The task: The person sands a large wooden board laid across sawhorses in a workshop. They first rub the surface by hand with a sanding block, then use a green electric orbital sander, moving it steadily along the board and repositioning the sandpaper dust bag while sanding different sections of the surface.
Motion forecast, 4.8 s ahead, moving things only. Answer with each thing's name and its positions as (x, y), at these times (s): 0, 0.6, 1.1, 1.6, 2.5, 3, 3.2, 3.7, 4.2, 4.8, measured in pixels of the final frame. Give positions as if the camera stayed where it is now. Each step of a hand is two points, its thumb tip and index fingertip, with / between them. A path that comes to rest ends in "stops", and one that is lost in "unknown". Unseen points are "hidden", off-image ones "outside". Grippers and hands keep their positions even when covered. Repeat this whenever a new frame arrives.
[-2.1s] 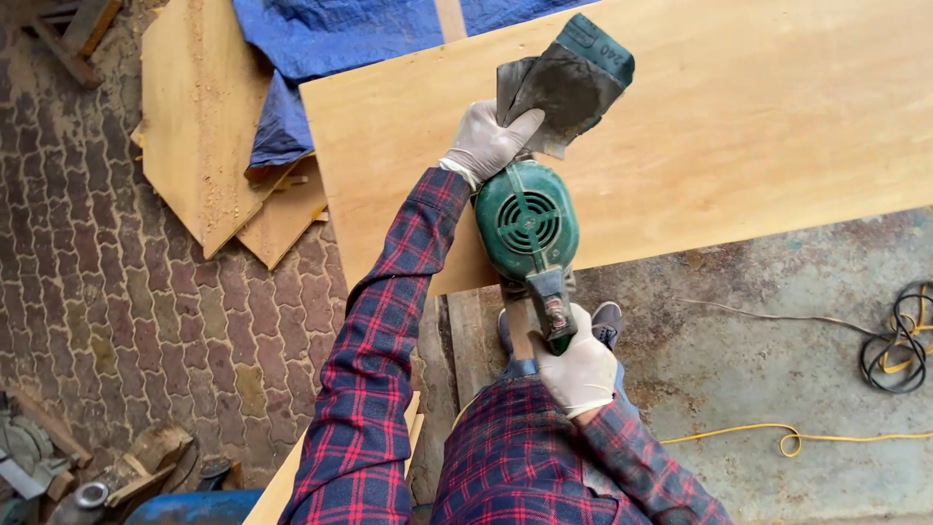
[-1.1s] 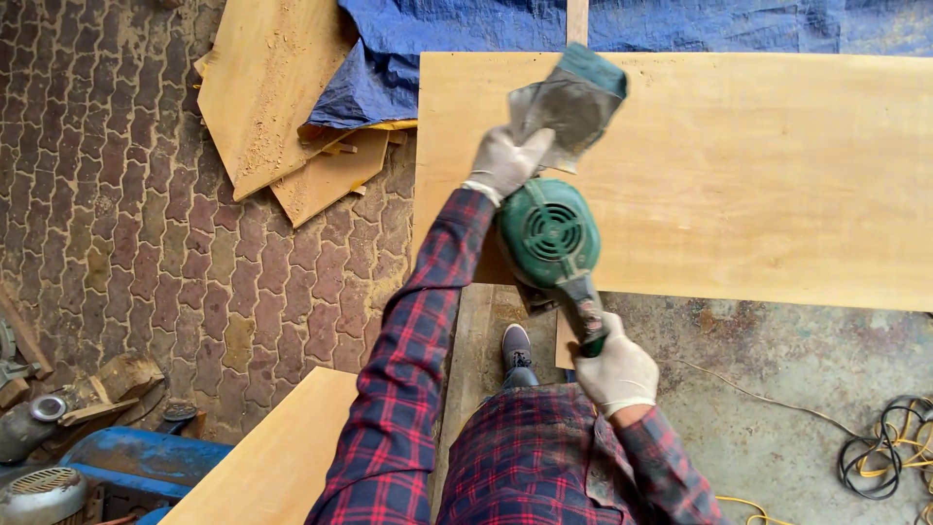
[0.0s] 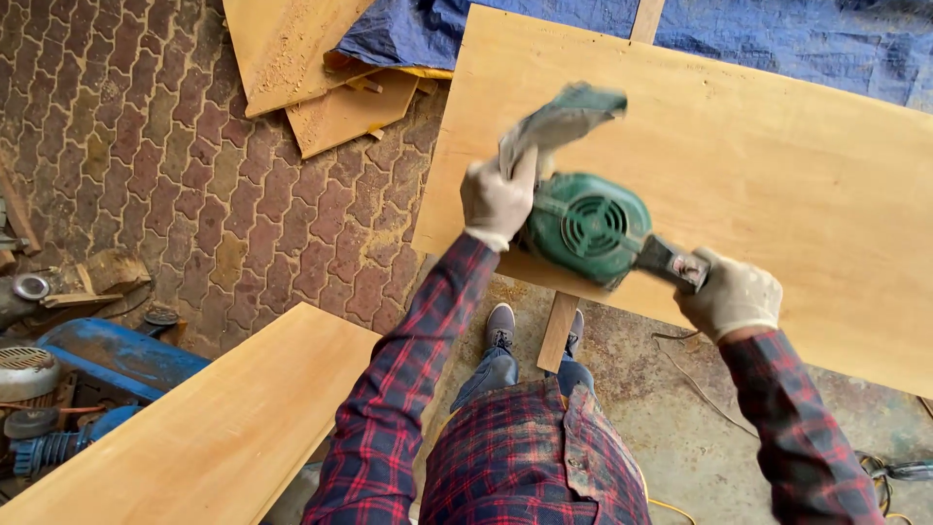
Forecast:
green electric orbital sander: (590, 229) (561, 218) (533, 211) (523, 224) (729, 324) (567, 275) (502, 258) (443, 263) (544, 293) (730, 359)
folded gray and teal sandpaper: (561, 121) (520, 108) (478, 104) (469, 124) (679, 233) (514, 181) (444, 157) (392, 157) (510, 184) (745, 253)
left hand: (533, 145)/(529, 157) (501, 150)/(502, 167) (467, 146)/(471, 176) (455, 160)/(463, 183) (655, 265)/(648, 273) (495, 211)/(497, 223) (428, 191)/(434, 208) (382, 189)/(385, 204) (492, 214)/(491, 228) (711, 280)/(698, 286)
right hand: (679, 286)/(687, 268) (656, 276)/(661, 263) (634, 259)/(639, 247) (627, 261)/(633, 249) (785, 365)/(811, 354) (635, 318)/(664, 301) (576, 301)/(600, 285) (533, 309)/(545, 300) (626, 340)/(640, 332) (774, 407)/(804, 409)

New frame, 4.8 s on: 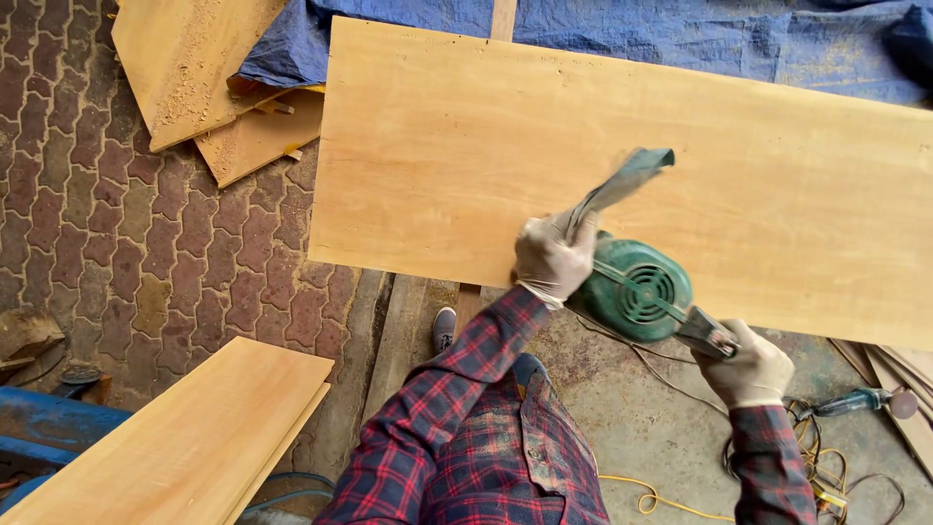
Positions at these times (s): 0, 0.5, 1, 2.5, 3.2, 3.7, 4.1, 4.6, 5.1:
green electric orbital sander: (637, 292) (776, 309) (741, 250) (368, 121) (320, 200) (336, 85) (359, 42) (513, 61) (674, 139)
folded gray and teal sandpaper: (621, 184) (785, 227) (738, 156) outside (275, 99) outside outside outside (739, 16)
left hand: (595, 215)/(589, 224) (745, 253)/(737, 241) (707, 183)/(695, 184) (313, 30)/(321, 49) (262, 121)/(264, 119) outside/(291, 5) outside outside (704, 29)/(693, 33)
right hand: (690, 333)/(716, 330) (806, 351)/(834, 351) (776, 301)/(813, 299) (428, 197)/(457, 179) (409, 255)/(413, 231) (413, 150)/(424, 141) (439, 122)/(448, 118) (557, 150)/(572, 147) (672, 229)/(705, 238)

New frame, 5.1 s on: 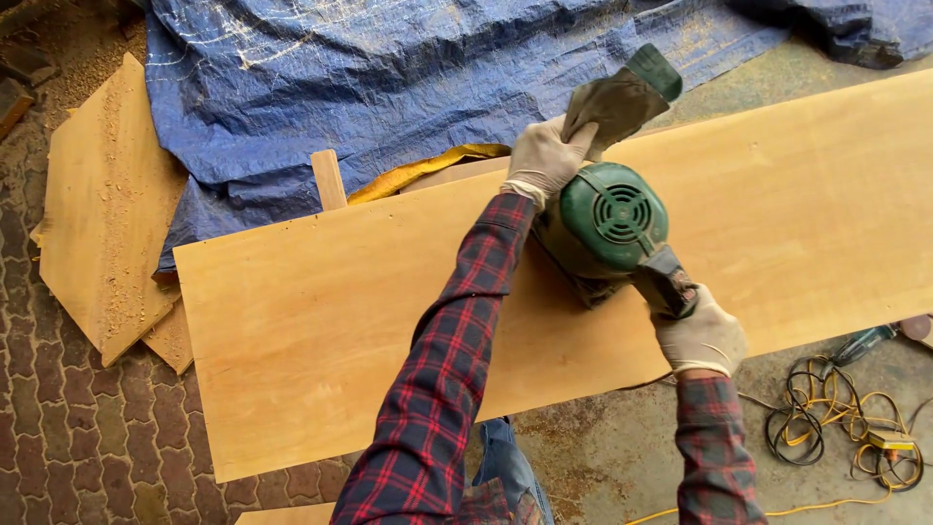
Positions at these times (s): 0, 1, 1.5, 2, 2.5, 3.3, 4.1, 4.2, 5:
green electric orbital sander: (611, 220) (553, 241) (460, 267) (388, 322) (363, 361) (480, 370) (428, 365) (443, 360) (648, 322)
folded gray and teal sandpaper: (621, 102) (552, 128) (433, 158) (336, 217) (295, 269) (426, 293) (362, 266) (376, 262) (605, 224)
left hand: (594, 124)/(585, 125) (528, 153)/(524, 155) (412, 187)/(410, 196) (321, 254)/(330, 256) (289, 304)/(298, 302) (410, 325)/(409, 317) (361, 295)/(358, 288) (378, 290)/(374, 283) (600, 251)/(591, 246)
right hand: (647, 301)/(682, 296) (595, 316)/(628, 308) (520, 333)/(551, 323) (475, 368)/(492, 354) (463, 384)/(467, 369) (569, 391)/(575, 362) (535, 396)/(539, 387) (555, 389)/(557, 382) (746, 364)/(745, 355)

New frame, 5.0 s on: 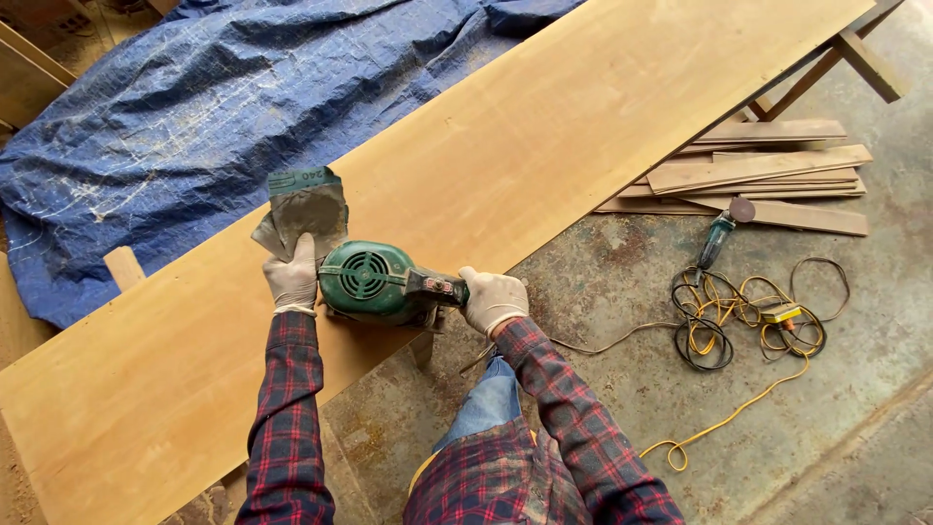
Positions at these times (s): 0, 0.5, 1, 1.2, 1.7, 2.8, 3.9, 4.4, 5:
green electric orbital sander: (370, 281) (478, 233) (601, 181) (638, 158) (653, 126) (507, 210) (753, 130) (760, 132) (606, 223)
folded gray and teal sandpaper: (306, 211) (431, 157) (572, 99) (609, 71) (608, 60) (436, 154) (696, 70) (707, 77) (534, 189)
left hand: (307, 235)/(310, 234) (427, 181)/(430, 185) (562, 121)/(555, 130) (599, 94)/(593, 101) (597, 91)/(594, 97) (438, 181)/(441, 192) (695, 108)/(690, 112) (706, 119)/(701, 120) (541, 220)/(536, 219)
right hand: (465, 288)/(466, 282) (558, 256)/(558, 239) (669, 214)/(674, 196) (709, 192)/(713, 172) (701, 137)/(718, 118) (582, 210)/(575, 181) (789, 136)/(796, 113) (798, 141)/(798, 114) (671, 229)/(662, 194)

